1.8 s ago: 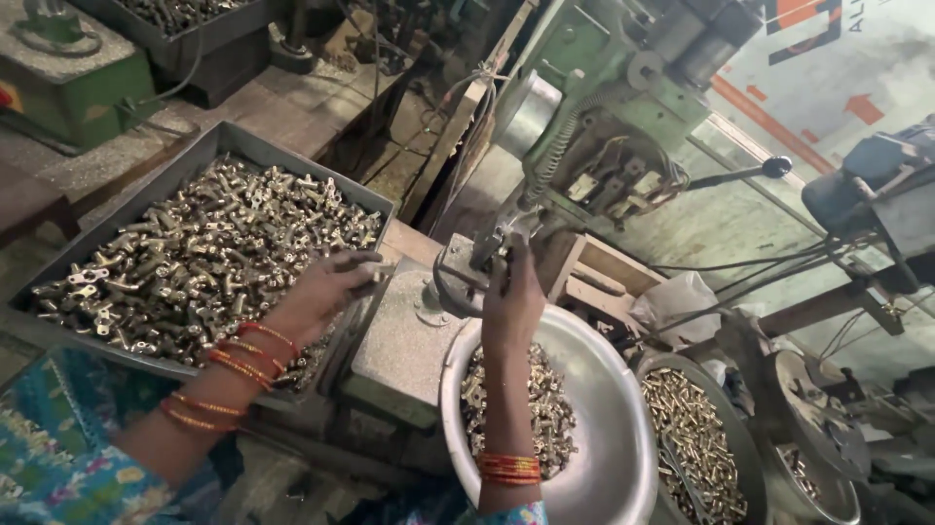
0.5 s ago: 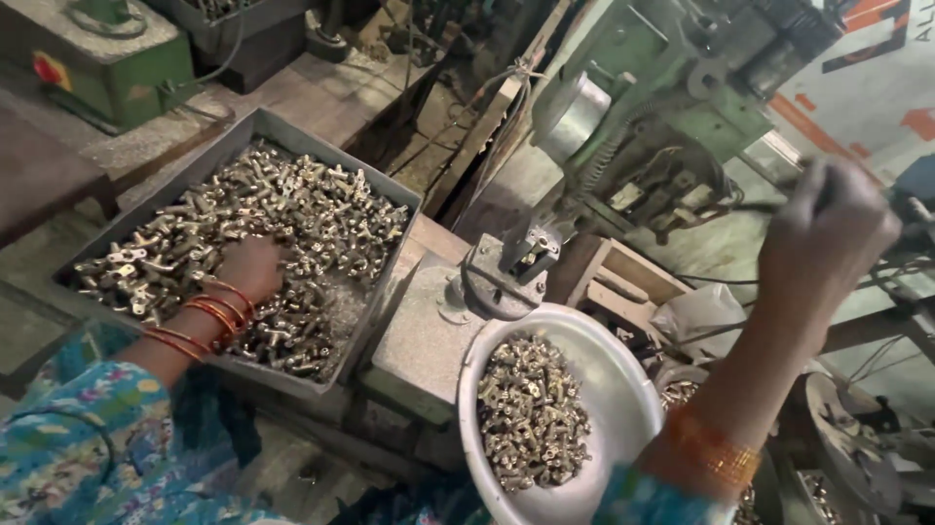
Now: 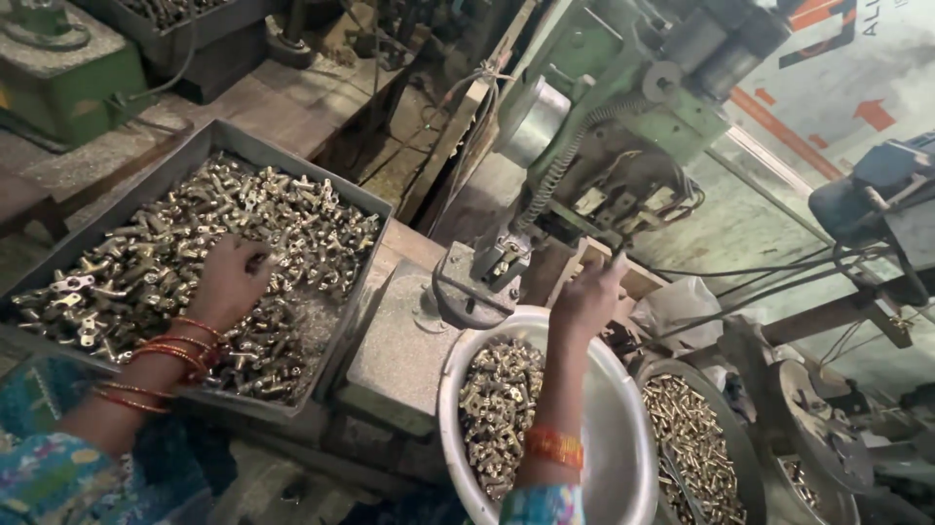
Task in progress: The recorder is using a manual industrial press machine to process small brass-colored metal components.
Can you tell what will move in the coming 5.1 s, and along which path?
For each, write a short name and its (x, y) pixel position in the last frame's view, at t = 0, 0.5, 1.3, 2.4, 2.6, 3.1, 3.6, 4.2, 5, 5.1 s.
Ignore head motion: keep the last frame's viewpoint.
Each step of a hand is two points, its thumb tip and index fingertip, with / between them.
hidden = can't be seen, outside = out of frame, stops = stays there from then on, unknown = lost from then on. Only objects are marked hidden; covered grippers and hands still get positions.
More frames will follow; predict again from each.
black press lever with ball knob: (621, 254) (765, 187) (751, 169) (761, 183) (761, 183) (732, 178) (630, 251) (762, 187) (741, 164) (744, 194)
small brass component: (263, 262) (379, 222) (522, 243) (521, 242) (561, 285) hidden hidden hidden hidden hidden
small brass component: hidden hidden hidden (419, 256) (513, 232) (516, 240) (516, 240) (523, 240) hidden hidden
small brass component: hidden hidden hidden hidden hidden hidden hidden (425, 252) (517, 241) (517, 241)
left hand: (272, 266)/(267, 252) (378, 237)/(382, 217) (425, 281)/(437, 267) (415, 256)/(422, 241) (494, 268)/(501, 248) (423, 286)/(432, 262) (279, 277)/(277, 268) (420, 247)/(427, 235) (423, 283)/(436, 255) (337, 277)/(342, 255)
right hand: (598, 263)/(613, 258) (510, 276)/(529, 243) (803, 133)/(810, 120) (505, 274)/(527, 240) (553, 290)/(591, 263) (774, 135)/(791, 119) (609, 269)/(613, 264) (513, 276)/(539, 244) (796, 130)/(840, 96) (774, 172)/(766, 183)

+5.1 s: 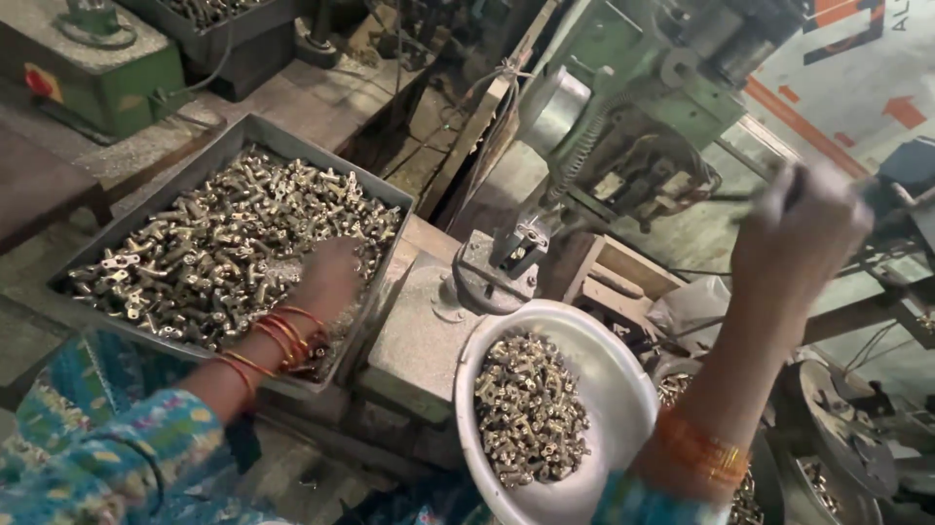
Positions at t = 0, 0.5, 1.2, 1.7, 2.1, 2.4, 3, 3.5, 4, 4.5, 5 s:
black press lever with ball knob: (751, 197) (630, 249) (766, 177) (735, 169) (641, 254) (633, 239) (767, 167) (767, 167) (744, 182) (631, 230) (765, 168)
small brass component: (532, 236) (532, 236) (574, 278) hidden hidden hidden hidden hidden hidden hidden hidden
small brass component: hidden hidden hidden hidden hidden hidden (502, 241) (525, 231) stops
left hand: (353, 273)/(358, 252) (290, 276)/(294, 273) (503, 268)/(530, 252) (420, 267)/(427, 244) (309, 274)/(308, 274) (298, 266)/(303, 261) (492, 246)/(501, 227) (519, 257)/(525, 242) (372, 261)/(383, 242) (308, 283)/(303, 279) (379, 262)/(385, 270)
right hand: (780, 175)/(772, 186) (610, 253)/(617, 259) (565, 282)/(591, 264) (773, 128)/(785, 119) (623, 270)/(622, 271) (611, 250)/(627, 248) (533, 266)/(551, 235) (614, 283)/(659, 263) (774, 150)/(774, 151) (610, 243)/(622, 240) (517, 255)/(541, 226)

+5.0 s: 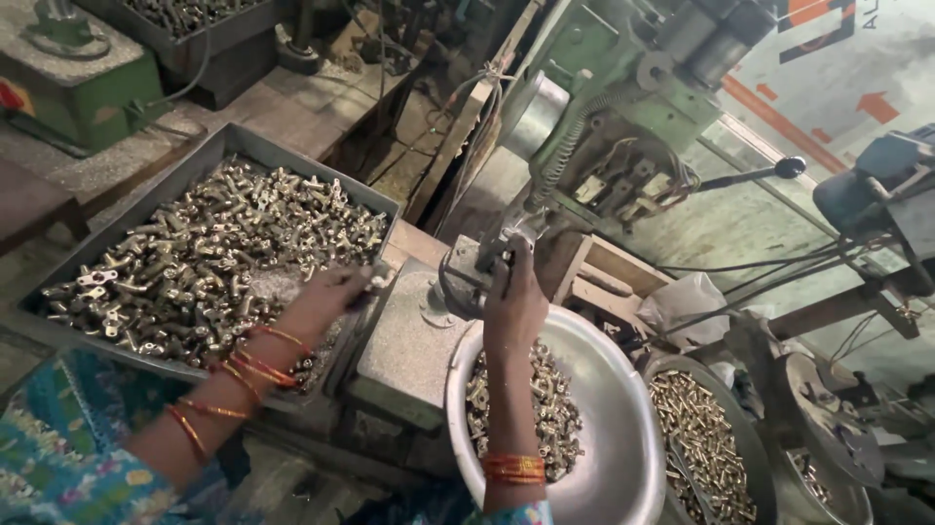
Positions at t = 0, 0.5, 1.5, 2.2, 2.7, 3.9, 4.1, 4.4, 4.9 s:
black press lever with ball knob: (751, 176) (751, 176) (720, 202) (630, 263) (763, 177) (675, 224) (630, 252) (616, 244) (753, 179)
small brass component: (378, 279) (458, 303) (515, 235) (515, 235) (527, 238) hidden hidden hidden hidden
small brass component: hidden hidden hidden (319, 262) (507, 260) (518, 233) (518, 233) (518, 233) (541, 268)
small brass component: hidden hidden hidden hidden hidden hidden hidden (287, 260) (388, 292)
left hand: (367, 276)/(374, 283) (448, 298)/(458, 298) (268, 298)/(275, 289) (321, 271)/(328, 250) (484, 274)/(521, 240) (285, 301)/(294, 293) (291, 295)/(303, 287) (299, 263)/(301, 254) (387, 269)/(406, 274)
right hand: (506, 267)/(529, 238) (464, 312)/(471, 297) (746, 191)/(741, 201) (591, 279)/(610, 270) (517, 280)/(534, 248) (691, 237)/(676, 254) (614, 265)/(613, 262) (599, 251)/(623, 245) (559, 278)/(580, 260)

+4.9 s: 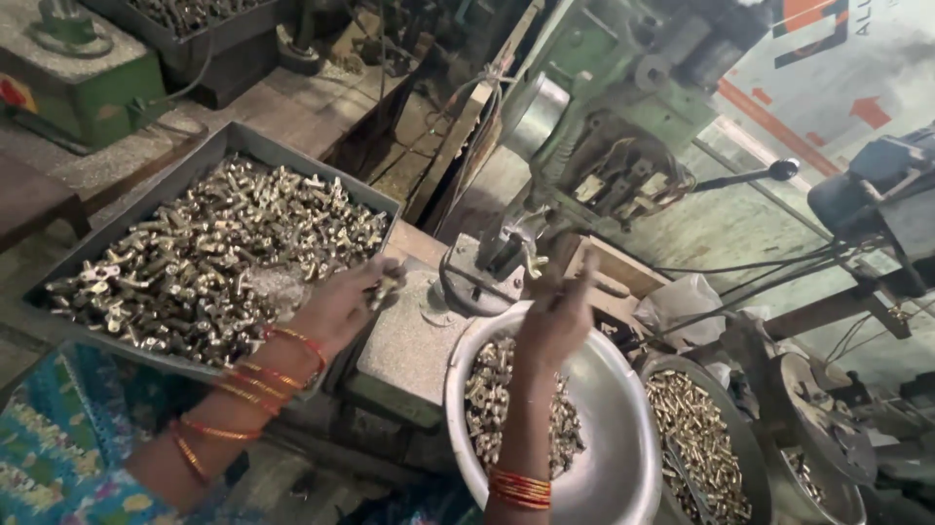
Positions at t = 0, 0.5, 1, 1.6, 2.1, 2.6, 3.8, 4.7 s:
black press lever with ball knob: (745, 178) (745, 178) (745, 178) (714, 183) (622, 239) (746, 175) (617, 236) (734, 180)
small brass component: (384, 289) (453, 297) (514, 237) (516, 237) (516, 237) (519, 234) hidden hidden
small brass component: hidden hidden hidden hidden (315, 282) (449, 245) (511, 239) hidden
left hand: (383, 265)/(402, 271) (433, 262)/(458, 275) (374, 243)/(381, 237) (309, 313)/(320, 294) (316, 284)/(320, 273) (447, 246)/(450, 229) (269, 302)/(268, 295) (496, 265)/(500, 249)
right hand: (553, 274)/(574, 256) (463, 302)/(473, 282) (498, 259)/(510, 247) (757, 139)/(750, 134) (603, 247)/(620, 237) (512, 265)/(531, 234) (599, 246)/(617, 241) (557, 306)/(592, 285)

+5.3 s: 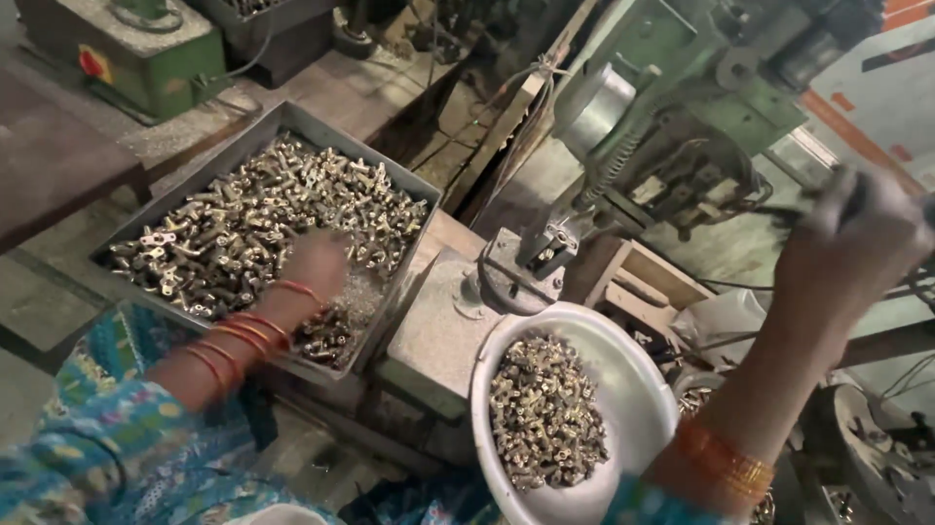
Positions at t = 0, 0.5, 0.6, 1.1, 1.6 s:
black press lever with ball knob: (789, 211) (672, 250) (675, 253) (842, 197) (842, 197)
small brass component: hidden hidden hidden (506, 264) (574, 234)
left hand: (349, 270)/(352, 254) (291, 276)/(284, 268) (290, 275)/(284, 266) (509, 272)/(518, 252) (520, 282)/(534, 251)
right hand: (837, 185)/(826, 185) (646, 257)/(665, 250) (652, 258)/(671, 253) (556, 275)/(584, 249) (850, 187)/(927, 179)

